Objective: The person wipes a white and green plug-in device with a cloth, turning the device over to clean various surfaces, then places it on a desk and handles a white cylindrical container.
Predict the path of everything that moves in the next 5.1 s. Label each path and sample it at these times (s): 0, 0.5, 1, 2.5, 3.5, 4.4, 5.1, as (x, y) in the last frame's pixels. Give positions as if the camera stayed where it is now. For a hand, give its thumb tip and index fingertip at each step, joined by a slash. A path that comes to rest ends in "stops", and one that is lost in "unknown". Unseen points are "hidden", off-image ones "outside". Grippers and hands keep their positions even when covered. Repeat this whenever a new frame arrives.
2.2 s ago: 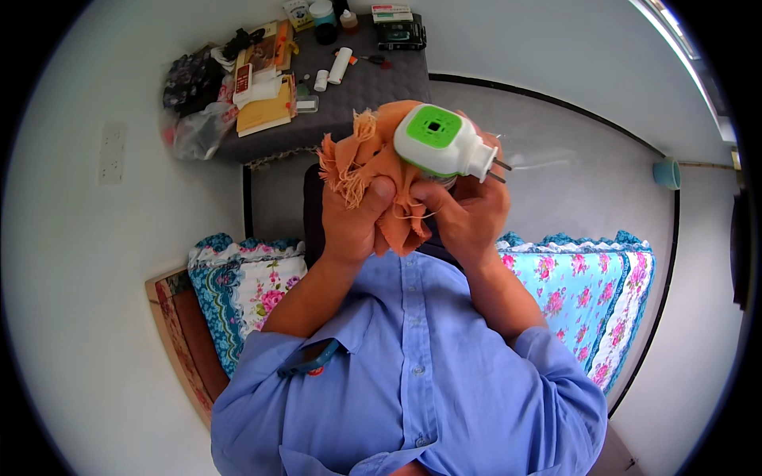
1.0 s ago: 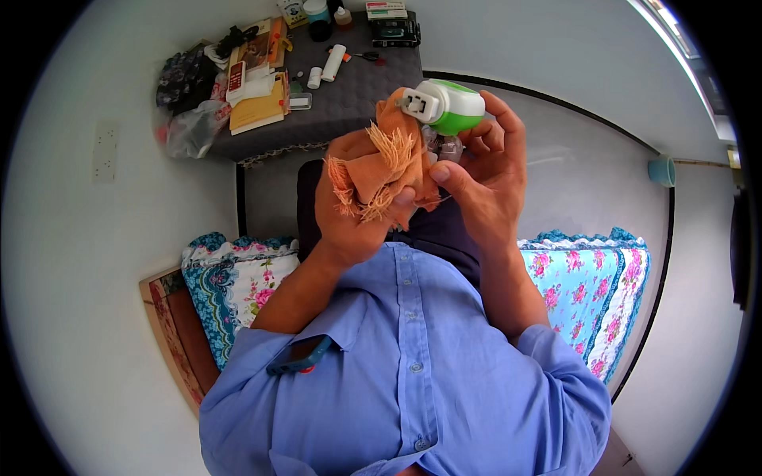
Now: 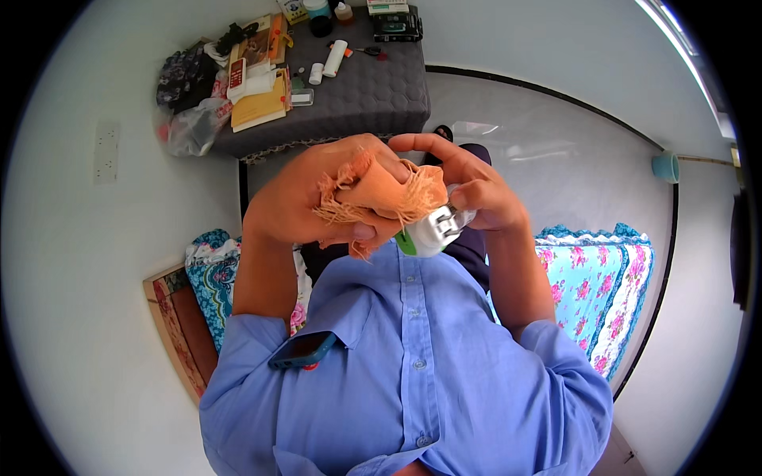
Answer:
white and green plug-in device: (429, 231) (414, 122) (427, 177) (420, 121) (439, 131) (445, 134) (425, 145)
orange fringed cloth: (381, 193) (361, 137) (379, 163) (363, 138) (384, 158) (383, 155) (368, 158)
left hand: (374, 231)/(393, 170) (366, 150)/(355, 109) (387, 187)/(382, 134) (377, 149)/(361, 107) (408, 165)/(401, 137) (424, 176)/(407, 139) (402, 162)/(389, 126)
right hand: (450, 193)/(395, 143) (445, 151)/(443, 94) (446, 177)/(421, 135) (429, 159)/(456, 94) (424, 159)/(471, 104) (415, 162)/(476, 119) (425, 194)/(450, 99)

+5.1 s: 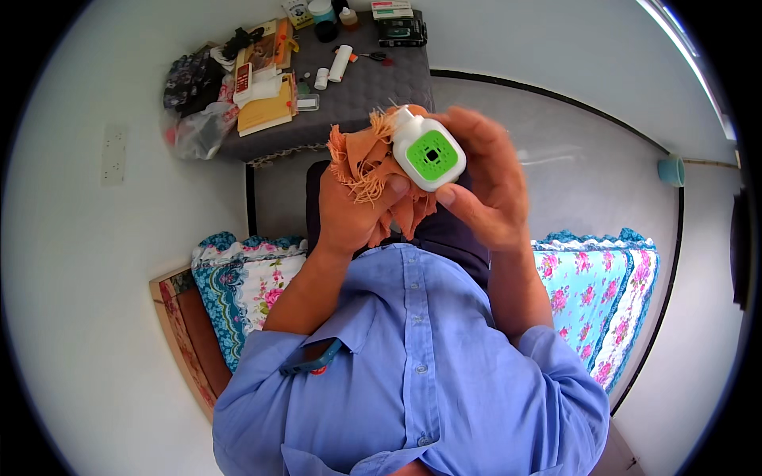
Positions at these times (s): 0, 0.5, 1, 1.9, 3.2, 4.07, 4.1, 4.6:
white and green plug-in device: (427, 152) (440, 147) (437, 148) (435, 166) (443, 143) (420, 161) (424, 161) (441, 222)
orange fringed cloth: (371, 164) (379, 167) (373, 148) (363, 146) (379, 175) (368, 163) (369, 164) (376, 175)
left hand: (405, 169)/(392, 132) (412, 181)/(401, 147) (390, 155)/(386, 131) (358, 164)/(350, 120) (346, 147)/(396, 127) (382, 169)/(381, 130) (382, 170)/(380, 131) (383, 213)/(385, 170)
right hand: (427, 201)/(452, 106) (440, 185)/(456, 103) (453, 170)/(469, 114) (464, 166)/(444, 126) (427, 168)/(457, 123) (428, 183)/(447, 119) (430, 185)/(446, 121) (455, 212)/(438, 149)

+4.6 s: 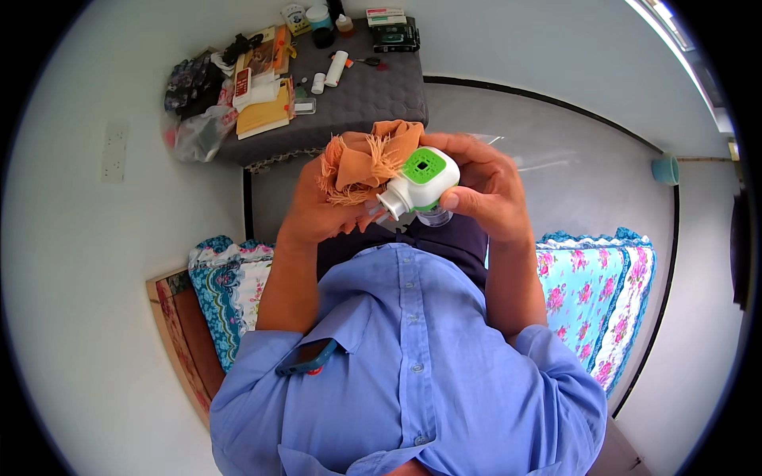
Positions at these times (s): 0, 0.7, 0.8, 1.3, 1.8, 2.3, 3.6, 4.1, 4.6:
white and green plug-in device: (424, 181) (364, 157) (342, 122) (312, 51) (301, 32) stops
orange fringed cloth: (367, 164) (323, 132) (305, 130) (297, 79) (296, 54) (300, 61) (310, 129) (370, 136) (355, 136)
white cylindrical container: (337, 68) (337, 68) (337, 68) (337, 68) (337, 68) (337, 68) (351, 96) (407, 135) (395, 160)
left hand: (374, 200)/(376, 159) (335, 162)/(336, 121) (319, 141)/(315, 110) (301, 73)/(294, 69) (303, 48)/(294, 49) (306, 57)/(298, 58) (310, 127)/(306, 119) (366, 139)/(380, 120) (342, 137)/(353, 110)
right hand: (443, 193)/(426, 137) (381, 183)/(369, 125) (359, 154)/(356, 97) (318, 65)/(322, 41) (303, 42)/(310, 25) (299, 45)/(311, 29) (349, 99)/(358, 92) (398, 151)/(410, 126) (404, 164)/(397, 142)

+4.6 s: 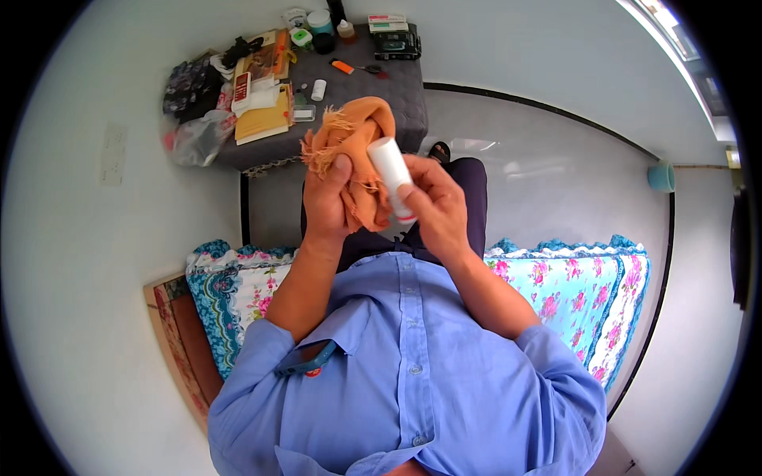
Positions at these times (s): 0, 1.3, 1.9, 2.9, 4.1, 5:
orange fringed cloth: (355, 152) (371, 148) (347, 140) (371, 174) (360, 158) (397, 189)
white cylindrical container: (394, 177) (409, 178) (395, 190) (422, 159) (400, 185) (443, 145)
left hand: (342, 155)/(353, 125) (368, 152)/(369, 130) (340, 155)/(333, 127) (383, 186)/(363, 153) (362, 162)/(359, 137) (410, 191)/(414, 173)
right hand: (403, 181)/(396, 158) (407, 169)/(415, 157) (396, 177)/(402, 162) (420, 151)/(431, 125) (393, 174)/(404, 144) (429, 142)/(449, 114)

